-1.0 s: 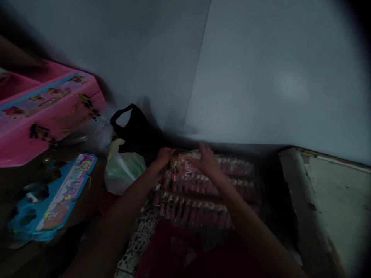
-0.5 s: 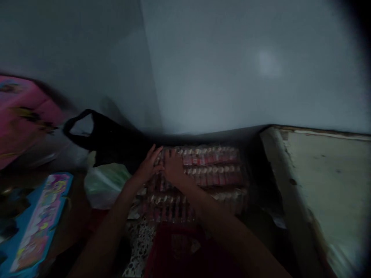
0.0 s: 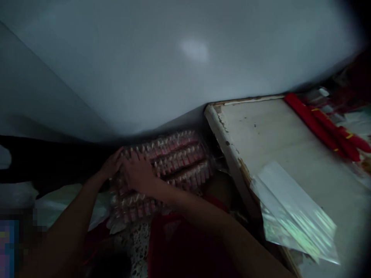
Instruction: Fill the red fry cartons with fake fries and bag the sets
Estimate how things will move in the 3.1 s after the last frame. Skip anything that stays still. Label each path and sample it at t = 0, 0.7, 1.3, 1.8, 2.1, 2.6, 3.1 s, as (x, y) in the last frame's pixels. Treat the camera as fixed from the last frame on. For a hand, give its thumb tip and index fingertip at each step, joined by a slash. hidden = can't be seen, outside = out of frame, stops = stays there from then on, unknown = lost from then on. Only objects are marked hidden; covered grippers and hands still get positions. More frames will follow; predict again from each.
stack of clear plastic bags: (294, 212) (294, 212) (282, 211) (293, 221) (311, 227) outside outside
left hand: (125, 156)/(123, 148) (203, 183)/(218, 183) (305, 202)/(315, 182) (290, 216)/(290, 197) (319, 220)/(307, 203) (282, 180)/(276, 174) (283, 180)/(276, 169)
right hand: (127, 172)/(126, 162) outside/(287, 265) (310, 267)/(302, 249) (340, 250)/(316, 242) (335, 239)/(351, 251) unknown

